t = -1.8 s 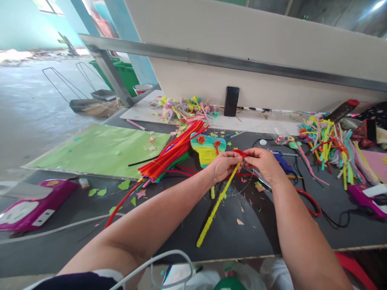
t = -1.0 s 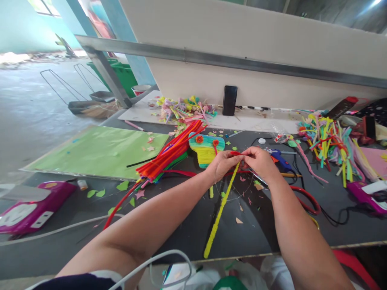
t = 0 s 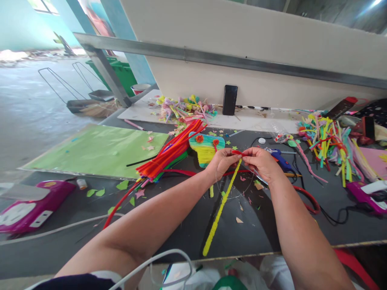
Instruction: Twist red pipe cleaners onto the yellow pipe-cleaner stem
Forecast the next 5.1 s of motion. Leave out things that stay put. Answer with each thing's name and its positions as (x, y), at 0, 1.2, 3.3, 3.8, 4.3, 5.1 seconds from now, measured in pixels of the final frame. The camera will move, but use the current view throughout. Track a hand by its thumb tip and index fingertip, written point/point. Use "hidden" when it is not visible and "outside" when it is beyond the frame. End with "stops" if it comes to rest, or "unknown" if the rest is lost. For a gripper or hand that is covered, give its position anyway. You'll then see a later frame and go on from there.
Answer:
yellow pipe-cleaner stem with wire hoop: (223, 205) (234, 209) (247, 203) (246, 203) (244, 205) (242, 208)
red pipe cleaner: (230, 172) (230, 172) (223, 150) (232, 149) (228, 155) (216, 157)
left hand: (243, 156)/(240, 157) (241, 156)/(239, 160) (233, 140)/(231, 142) (243, 149)/(243, 149) (243, 155)/(248, 152) (241, 158)/(243, 157)
right hand: (242, 158)/(243, 155) (246, 154)/(243, 154) (253, 153)/(255, 154) (253, 155)/(255, 155) (250, 157)/(250, 157) (248, 159)/(246, 158)

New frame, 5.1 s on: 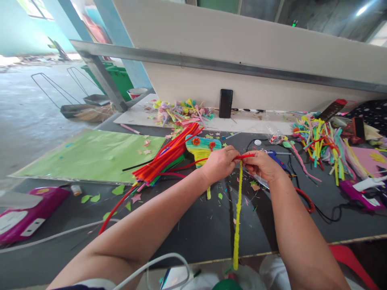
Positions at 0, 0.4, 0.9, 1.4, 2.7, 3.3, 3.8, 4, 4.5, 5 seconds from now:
yellow pipe-cleaner stem with wire hoop: (239, 209) (239, 209) (239, 210) (239, 211) (237, 199) (239, 204) (243, 209) stops
left hand: (237, 160)/(239, 159) (237, 160)/(239, 159) (236, 159)/(236, 160) (236, 159)/(235, 161) (232, 159)/(229, 157) (232, 160)/(230, 156) (239, 160)/(242, 156) (238, 160)/(240, 158) (235, 158)/(238, 158) (234, 158)/(237, 158)
right hand: (243, 161)/(242, 160) (243, 161)/(243, 161) (242, 161)/(241, 161) (241, 161)/(242, 163) (248, 154)/(252, 157) (246, 155)/(249, 158) (241, 160)/(241, 161) (240, 161)/(241, 162) (242, 155)/(240, 162) (248, 149)/(245, 158)

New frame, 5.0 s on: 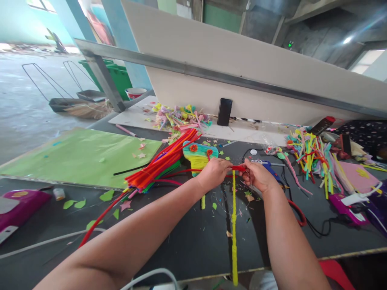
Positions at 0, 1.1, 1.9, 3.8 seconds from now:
yellow pipe-cleaner stem with wire hoop: (234, 221) (245, 215) (235, 225) (236, 211)
red pipe cleaner: (204, 169) (205, 169) (205, 171) (214, 156)
left hand: (231, 168)/(233, 167) (230, 167)/(233, 166) (233, 171)/(239, 170) (204, 155)/(204, 155)
right hand: (245, 160)/(241, 168) (243, 167)/(245, 170) (237, 172)/(237, 174) (250, 160)/(251, 163)

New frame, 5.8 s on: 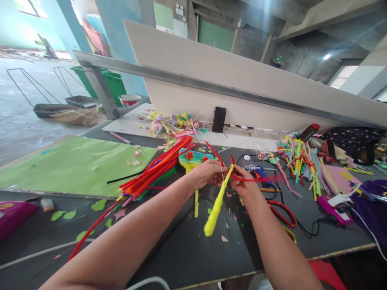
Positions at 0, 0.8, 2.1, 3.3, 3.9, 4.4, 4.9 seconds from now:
yellow pipe-cleaner stem with wire hoop: (220, 198) (218, 196) (215, 153) (225, 177) (217, 164) (220, 169) (224, 164)
red pipe cleaner: (233, 176) (232, 178) (224, 132) (238, 140) (240, 143) (240, 140) (236, 138)
left hand: (230, 169)/(228, 173) (228, 169)/(226, 173) (221, 126)/(222, 128) (237, 148)/(235, 145) (231, 141)/(230, 141) (234, 148)/(235, 145) (236, 141)/(235, 140)
right hand: (233, 166)/(233, 167) (231, 169)/(231, 170) (235, 163)/(233, 163) (243, 131)/(240, 130) (251, 141)/(249, 143) (247, 130)/(247, 130) (275, 123)/(287, 118)

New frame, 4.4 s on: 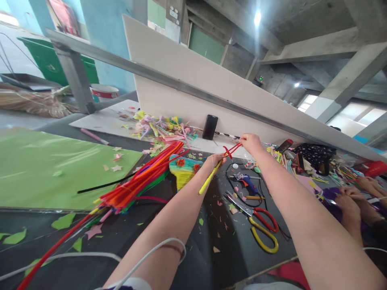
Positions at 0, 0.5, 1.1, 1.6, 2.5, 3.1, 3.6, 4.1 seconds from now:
yellow pipe-cleaner stem with wire hoop: (210, 177) (215, 173) (210, 218) (210, 224) (208, 221) (210, 222) (209, 222) (195, 227)
red pipe cleaner: (231, 150) (228, 148) (232, 171) (226, 177) (223, 187) (218, 188) (218, 187) (213, 188)
left hand: (225, 157)/(226, 154) (228, 150)/(227, 150) (229, 173)/(226, 172) (224, 182)/(220, 186) (223, 183)/(220, 185) (221, 183)/(219, 182) (221, 183)/(218, 186) (219, 183)/(215, 190)
right hand: (239, 141)/(238, 141) (264, 139)/(274, 135) (226, 176)/(229, 174) (222, 181)/(219, 181) (219, 184)/(219, 182) (219, 186)/(219, 181) (217, 186)/(217, 181) (226, 178)/(222, 178)

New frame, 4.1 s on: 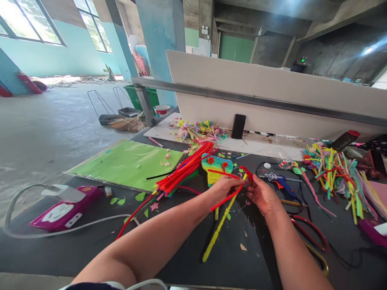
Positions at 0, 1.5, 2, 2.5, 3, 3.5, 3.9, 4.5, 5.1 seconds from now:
yellow pipe-cleaner stem with wire hoop: (223, 219) (226, 231) (219, 219) (218, 222) (220, 228) (229, 228) (231, 234) (236, 236) (235, 237)
red pipe cleaner: (239, 185) (249, 186) (241, 177) (248, 178) (243, 172) (245, 173) (239, 173) (243, 181) (242, 181)
left hand: (245, 180)/(242, 188) (248, 185)/(240, 184) (241, 177)/(235, 177) (245, 181)/(241, 180) (247, 185)/(242, 185) (241, 173)/(243, 169) (241, 171)/(243, 174) (240, 169)/(243, 169) (243, 176)/(244, 176)
right hand: (253, 176)/(249, 176) (247, 182)/(247, 181) (245, 189)/(244, 171) (250, 178)/(247, 174) (243, 180)/(242, 175) (248, 182)/(245, 180) (243, 185)/(241, 192) (242, 188)/(238, 185) (242, 188)/(237, 186)

